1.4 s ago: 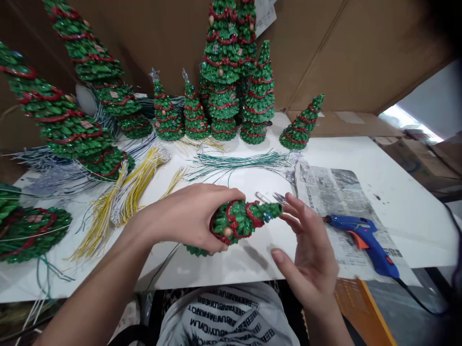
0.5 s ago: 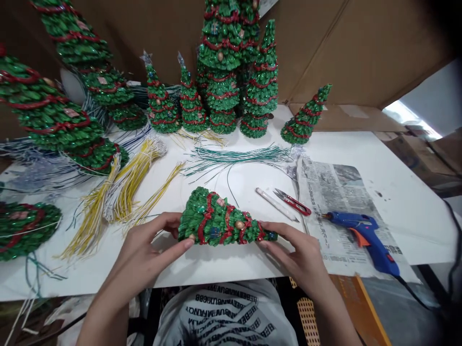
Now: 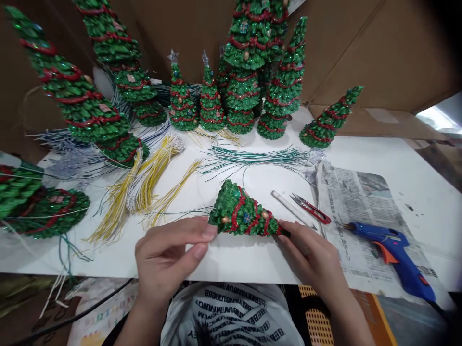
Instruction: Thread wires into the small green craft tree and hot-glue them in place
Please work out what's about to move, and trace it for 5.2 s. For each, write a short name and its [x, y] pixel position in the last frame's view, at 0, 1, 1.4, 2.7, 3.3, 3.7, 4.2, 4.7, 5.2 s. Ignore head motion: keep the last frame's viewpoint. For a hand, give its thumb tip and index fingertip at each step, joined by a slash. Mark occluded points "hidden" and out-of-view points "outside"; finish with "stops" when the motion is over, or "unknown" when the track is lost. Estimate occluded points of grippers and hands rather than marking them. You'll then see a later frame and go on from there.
yellow and white wire pair: hidden hidden hidden [183, 195] [283, 252] [297, 298] [295, 284] [285, 277] [269, 256]
left hand: [206, 243]/[210, 242] [159, 193]/[160, 194] [179, 186]/[176, 186] [198, 196]/[196, 196] [228, 263]/[225, 280] [231, 262]/[222, 289] [225, 247]/[221, 276] [224, 253]/[223, 273] [226, 263]/[210, 292]
right hand: [283, 238]/[277, 226] [305, 240]/[305, 243] [302, 240]/[302, 239] [301, 254]/[305, 228] [335, 247]/[317, 253] [248, 267]/[239, 257] [234, 278]/[228, 257] [244, 263]/[232, 259] [246, 267]/[249, 258]

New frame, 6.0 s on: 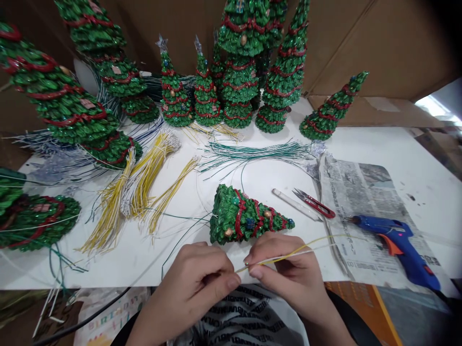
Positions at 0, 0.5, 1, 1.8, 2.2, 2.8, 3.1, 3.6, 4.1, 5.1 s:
yellow and white wire pair: [289, 255] [306, 241] [320, 253] [323, 237] [322, 276] [295, 297] [294, 298] [282, 271] [209, 228] [235, 220]
left hand: [240, 275]/[224, 294] [223, 234]/[225, 223] [239, 244]/[236, 236] [233, 227]/[242, 226] [238, 233]/[246, 229] [239, 231]/[240, 233] [241, 232]/[238, 232] [234, 228]/[229, 234] [154, 224]/[149, 228] [218, 224]/[226, 222]
right hand: [245, 268]/[242, 267] [262, 231]/[260, 230] [271, 241]/[268, 244] [262, 222]/[259, 226] [262, 233]/[265, 236] [258, 246]/[258, 249] [255, 240]/[252, 241] [246, 244]/[243, 208] [253, 240]/[249, 208] [261, 237]/[257, 236]

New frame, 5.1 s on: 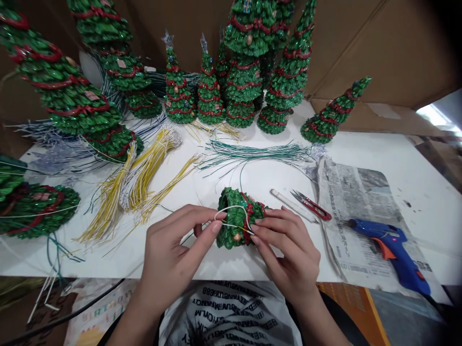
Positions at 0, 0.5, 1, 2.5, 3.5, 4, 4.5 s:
small green craft tree with red garland: [245, 218] [247, 216] [244, 218] [237, 218] [253, 220] stops
yellow and white wire pair: [232, 216] [252, 225] [245, 220] [241, 231] [258, 234] stops
left hand: [216, 220]/[224, 218] [230, 234]/[244, 225] [218, 222]/[223, 217] [186, 206]/[192, 192] [243, 229]/[241, 245] [242, 229]/[244, 241] [242, 230]/[244, 241]
right hand: [257, 235]/[253, 233] [268, 240]/[264, 239] [268, 239]/[263, 236] [263, 239]/[256, 238] [267, 238]/[260, 237] [270, 244]/[261, 238] [268, 245]/[259, 239]

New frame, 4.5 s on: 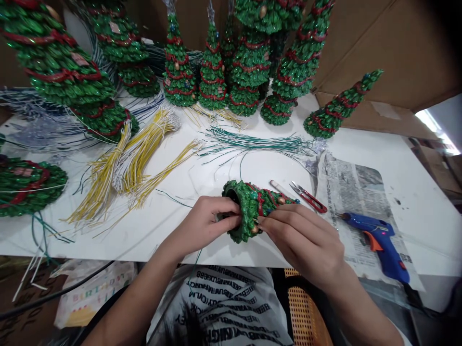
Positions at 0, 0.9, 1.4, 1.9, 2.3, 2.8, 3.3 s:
small green craft tree with red garland: [253, 208] [264, 207] stops
blue hot glue gun: [376, 234] [376, 234] [382, 222] [431, 234] [399, 275] [352, 265] [343, 267]
left hand: [240, 217]/[242, 228] [244, 216]/[249, 228] [243, 213]/[249, 219] [245, 213]/[250, 220] [247, 218]/[253, 226] stops
right hand: [267, 232]/[258, 225] [376, 220]/[398, 224] [358, 231]/[381, 236] [388, 240]/[409, 250] [337, 252]/[362, 275] [321, 241]/[328, 257] [316, 242]/[321, 255]

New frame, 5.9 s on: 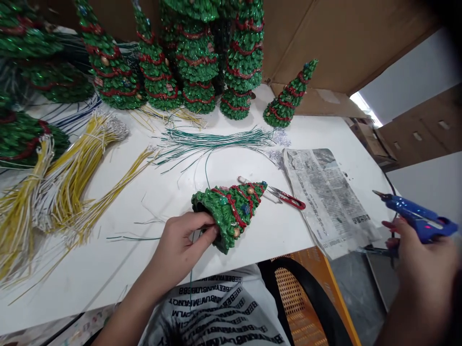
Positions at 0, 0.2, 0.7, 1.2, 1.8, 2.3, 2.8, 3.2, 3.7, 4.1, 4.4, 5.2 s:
yellow and white wire pair: hidden hidden hidden hidden hidden [154, 260] [154, 257] [155, 256] [146, 249] [147, 247] [148, 245] [149, 241]
blue hot glue gun: hidden hidden [407, 234] [358, 208] [350, 211] stops

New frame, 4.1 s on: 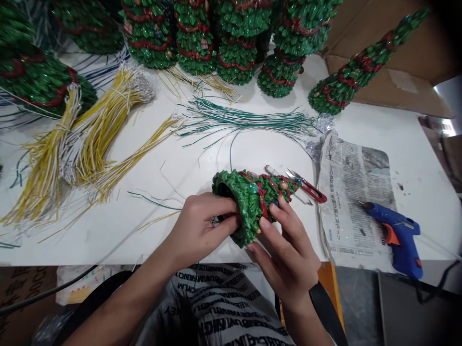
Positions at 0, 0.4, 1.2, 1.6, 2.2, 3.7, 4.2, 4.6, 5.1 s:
small green craft tree with red garland: [252, 200] [252, 200] [250, 199] [250, 200] [250, 199] [244, 205] [241, 207] [238, 207] [237, 207]
yellow and white wire pair: [160, 219] [162, 217] [163, 213] [161, 213] [160, 212] [141, 214] [141, 217] stops
slim silver metal tweezers: [289, 185] [289, 185] [289, 185] [289, 185] [289, 185] [305, 182] [347, 240] [331, 221] [316, 218]
left hand: [242, 214]/[237, 230] [239, 214]/[238, 229] [239, 214]/[239, 228] [241, 214]/[244, 225] [239, 214]/[242, 226] [220, 216]/[225, 223] [226, 219]/[228, 232] [222, 219]/[220, 241] [226, 219]/[222, 241]
right hand: [251, 239]/[264, 224] [251, 240]/[263, 224] [250, 240]/[262, 223] [248, 240]/[260, 224] [249, 240]/[258, 224] [306, 187]/[305, 186] [255, 232]/[274, 224] [261, 213]/[272, 227] [263, 200]/[275, 222]

